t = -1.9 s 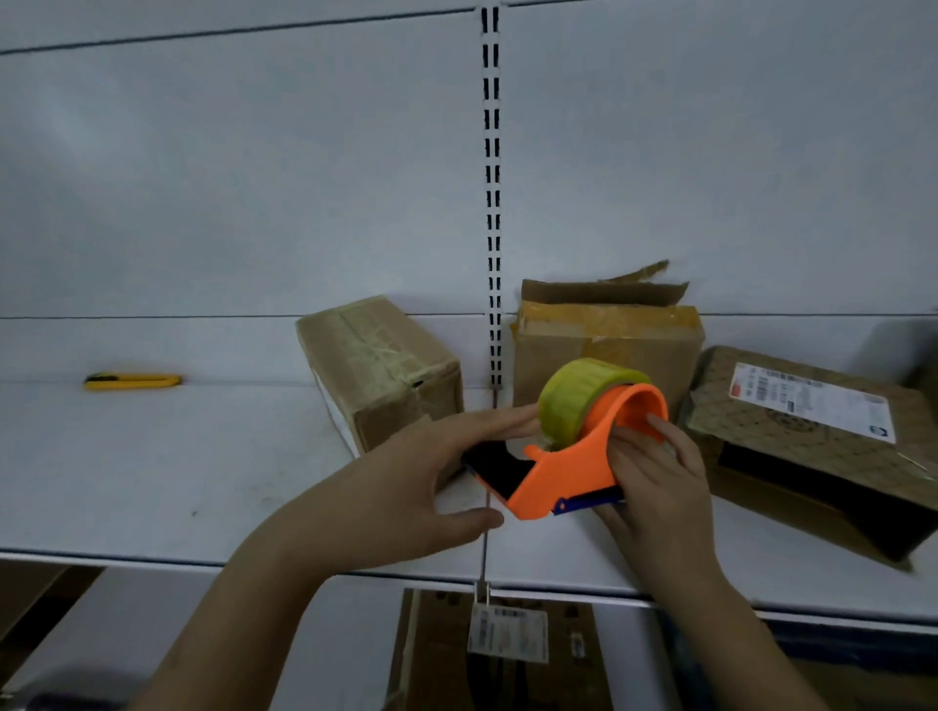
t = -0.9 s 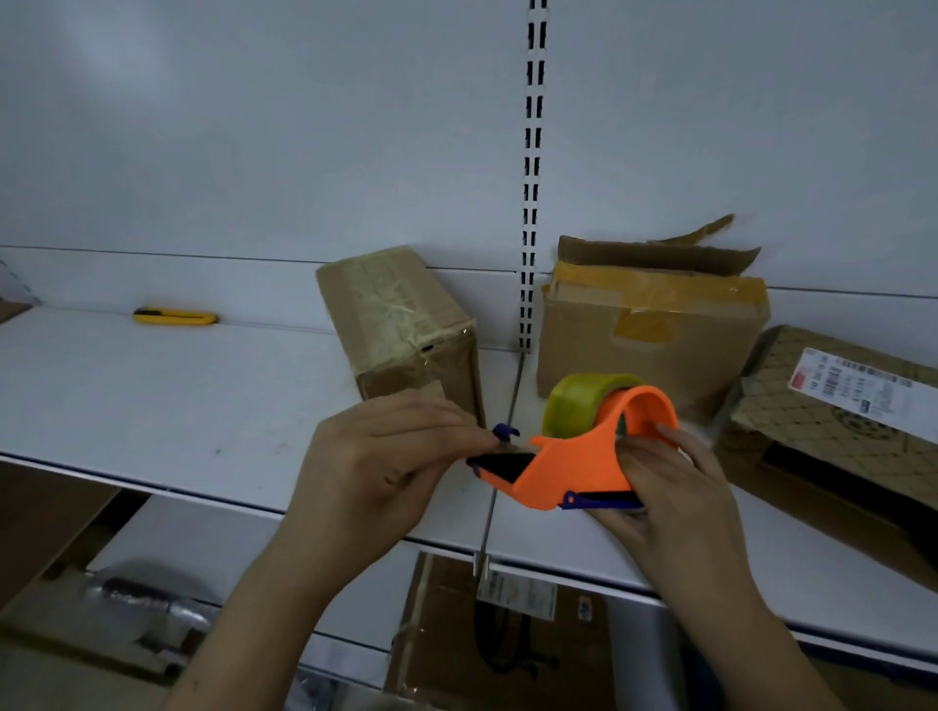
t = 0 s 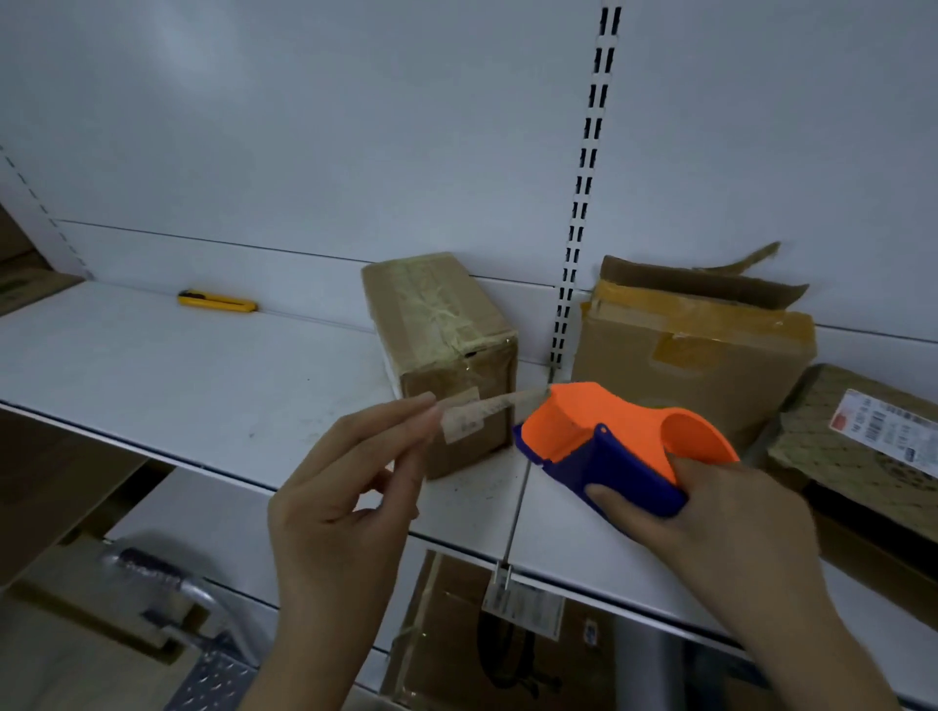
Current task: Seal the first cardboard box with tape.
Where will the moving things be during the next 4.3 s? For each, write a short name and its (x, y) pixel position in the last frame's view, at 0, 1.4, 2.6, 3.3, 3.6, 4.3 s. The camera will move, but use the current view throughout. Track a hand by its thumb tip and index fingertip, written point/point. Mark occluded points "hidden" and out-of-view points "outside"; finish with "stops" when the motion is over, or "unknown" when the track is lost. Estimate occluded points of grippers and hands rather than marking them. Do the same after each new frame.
orange and blue tape dispenser: (623, 452) (590, 320) (571, 336) (562, 354) (541, 368) (510, 356)
closed cardboard box with small white label: (440, 356) (440, 356) (419, 362) (412, 367) (403, 364) (393, 357)
left hand: (429, 429)/(443, 406) (365, 389)/(364, 368) (399, 359)/(423, 330) (382, 367)/(397, 338) (366, 371)/(374, 338) (358, 282)/(357, 279)
right hand: (585, 486)/(676, 507) (546, 317)/(600, 321) (535, 334)/(592, 340) (534, 356)/(582, 357) (532, 368)/(564, 368) (505, 349)/(542, 349)

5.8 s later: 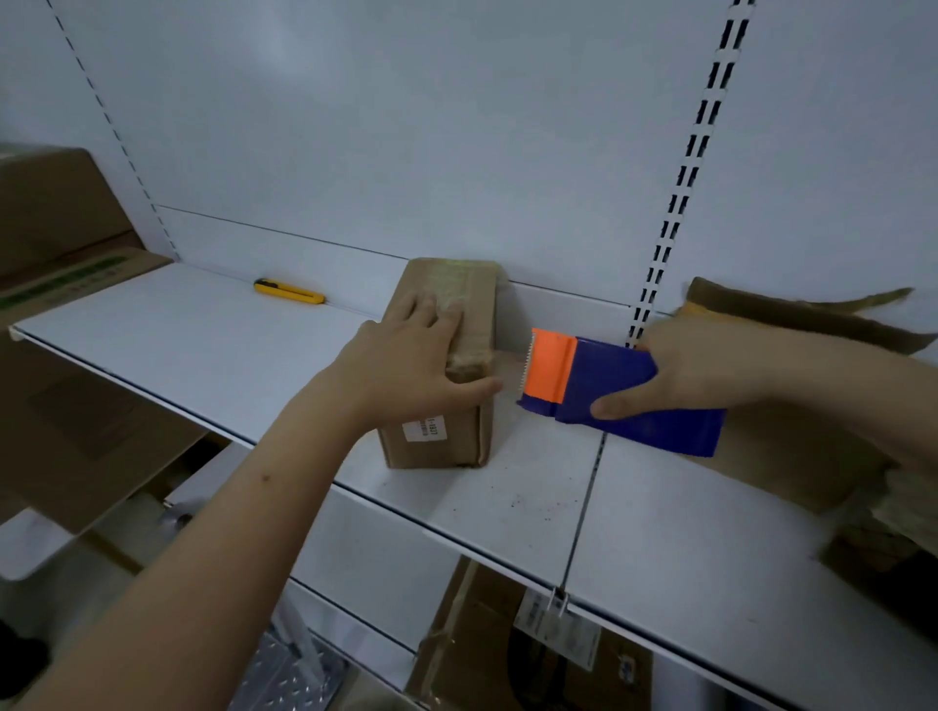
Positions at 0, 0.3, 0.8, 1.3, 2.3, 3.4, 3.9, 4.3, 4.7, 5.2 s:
orange and blue tape dispenser: (621, 393) (664, 424) (575, 376) (552, 399) (571, 376) (619, 425) (664, 448) (783, 538) (909, 666) outside
closed cardboard box with small white label: (443, 364) (441, 363) (446, 360) (453, 368) (460, 364) (448, 347) (437, 340) stops
left hand: (501, 374)/(456, 297) (507, 377)/(461, 296) (494, 352)/(463, 334) (469, 372)/(467, 325) (485, 352)/(468, 334) (478, 335)/(455, 357) (594, 372)/(590, 319) (689, 493)/(717, 476) (841, 563)/(872, 561) outside
right hand: (586, 405)/(645, 397) (647, 448)/(655, 416) (545, 390)/(620, 366) (532, 422)/(598, 408) (548, 372)/(615, 419) (615, 422)/(612, 444) (661, 486)/(677, 475) (742, 583)/(800, 549) outside outside

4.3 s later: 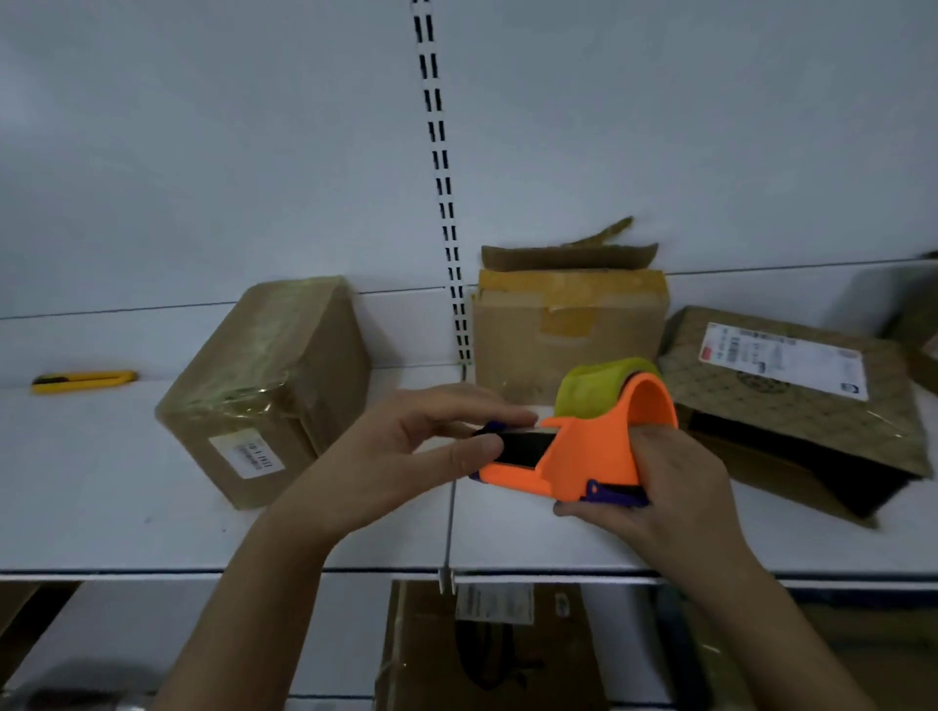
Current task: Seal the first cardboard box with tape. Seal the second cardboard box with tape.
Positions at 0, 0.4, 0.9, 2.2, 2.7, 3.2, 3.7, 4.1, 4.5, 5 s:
orange and blue tape dispenser: (583, 443) (685, 503) (812, 709) outside outside outside (929, 557) outside (923, 362) (752, 421)
cardboard box with yellow tape and torn flap: (569, 325) (569, 325) (569, 325) (569, 325) (569, 325) (569, 325) (574, 338) (580, 388) (556, 449) (517, 453)
diamond-patterned cardboard box with shipping label: (791, 408) (791, 408) (791, 408) (791, 408) (791, 408) (791, 408) (791, 408) (823, 443) (789, 488) (844, 395)
left hand: (498, 436)/(522, 413) (610, 446)/(633, 435) (710, 538)/(728, 553) outside outside (731, 530)/(746, 450) (607, 360)/(589, 300) (577, 400)/(598, 346) (548, 463)/(563, 386) (530, 446)/(533, 399)
right hand: (558, 494)/(604, 446) (661, 564)/(717, 530) outside outside outside outside outside outside outside (793, 370)/(744, 424)

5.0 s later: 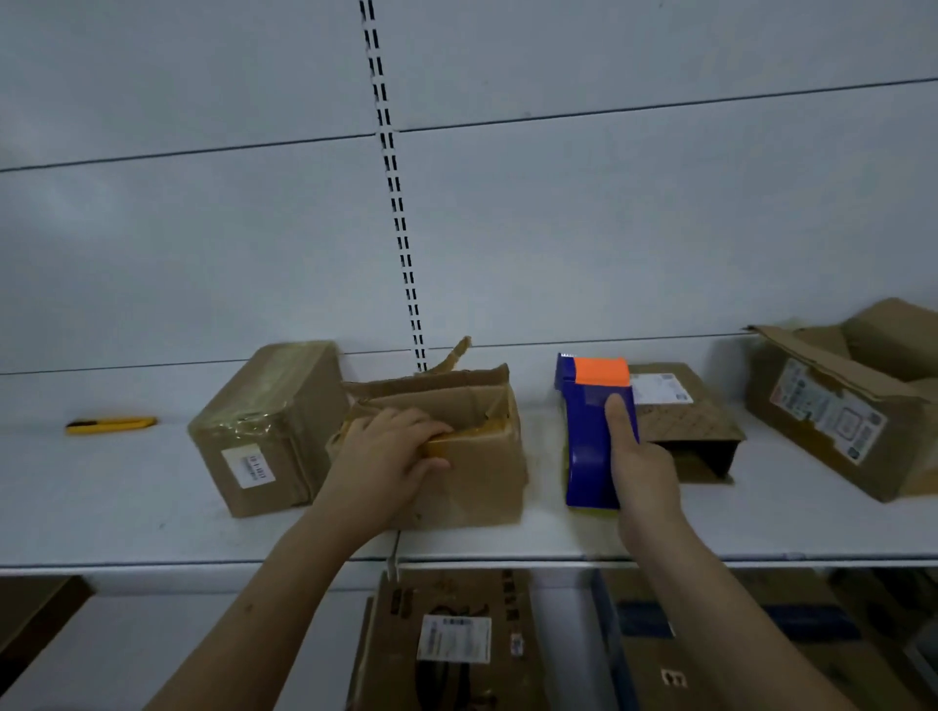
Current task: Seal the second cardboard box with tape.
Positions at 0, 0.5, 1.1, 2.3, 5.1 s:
orange and blue tape dispenser: (595, 431) (620, 431) (624, 361) (502, 356) hidden
cardboard box with yellow tape and torn flap: (440, 454) (481, 473) (482, 474) (470, 467) (473, 456)
diamond-patterned cardboard box with shipping label: (667, 418) (633, 403) stops
left hand: (449, 450)/(455, 420) (478, 439)/(469, 373) (498, 427)/(499, 422) (436, 321)/(438, 285) (424, 403)/(458, 390)
right hand: (612, 394)/(594, 435) (636, 393)/(636, 423) (632, 300)/(603, 342) (453, 290)/(487, 352) unknown

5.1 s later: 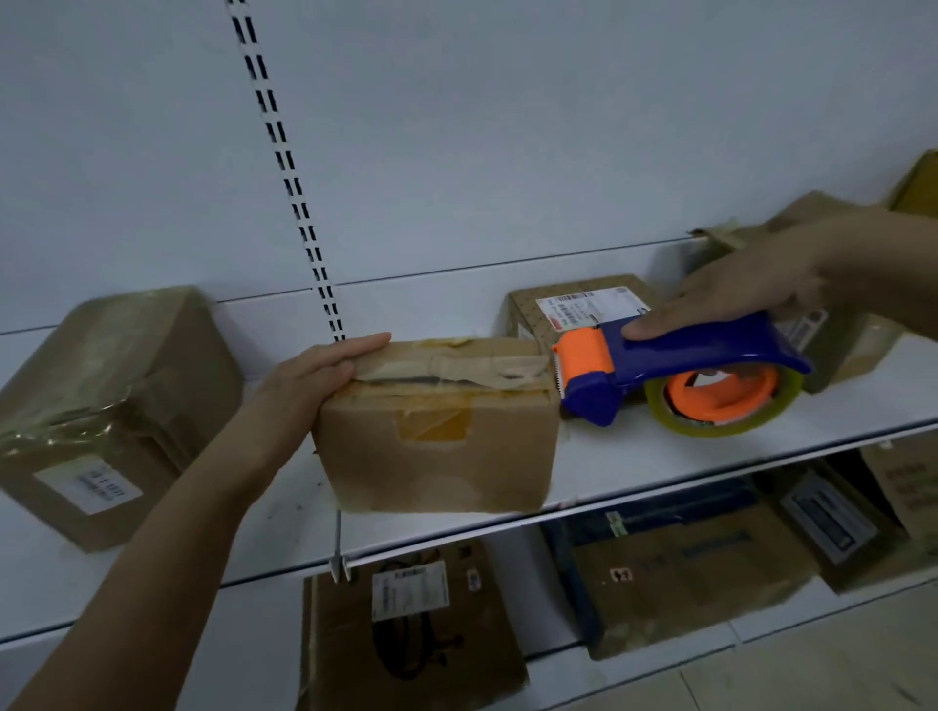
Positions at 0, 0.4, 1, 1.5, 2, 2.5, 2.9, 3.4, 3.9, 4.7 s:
orange and blue tape dispenser: hidden hidden (706, 407) (670, 383) (694, 367) (722, 362) (759, 340) (763, 346) (697, 359) (696, 452)
cardboard box with yellow tape and torn flap: (437, 428) (446, 426) (461, 423) (455, 420) (438, 424) stops

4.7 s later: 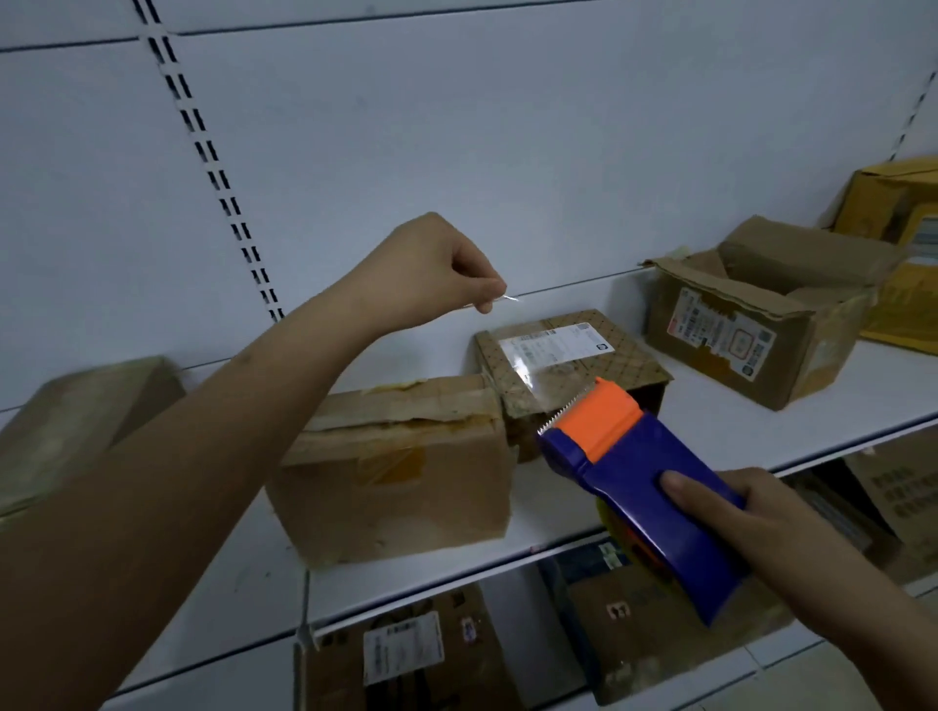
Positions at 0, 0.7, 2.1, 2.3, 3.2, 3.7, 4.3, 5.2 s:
orange and blue tape dispenser: (645, 491) (610, 537) (547, 605) (533, 602) (528, 603) (521, 565) (574, 577) (529, 505)
cardboard box with yellow tape and torn flap: (396, 472) (396, 472) (396, 472) (396, 472) (398, 487) (379, 488) (364, 473) (357, 495)
left hand: (501, 285)/(497, 303) (505, 306)/(506, 311) (491, 350)/(477, 360) (488, 368)/(486, 374) (530, 405)/(509, 434) (512, 390)/(482, 426) (479, 365)/(460, 408) (470, 404)/(472, 405)
right hand: (670, 492)/(662, 525) (623, 511)/(592, 546) (571, 562)/(531, 590) (557, 570)/(517, 595) (552, 586)/(517, 604) (544, 538)/(507, 574) (583, 532)/(550, 578) (503, 459)/(531, 498)

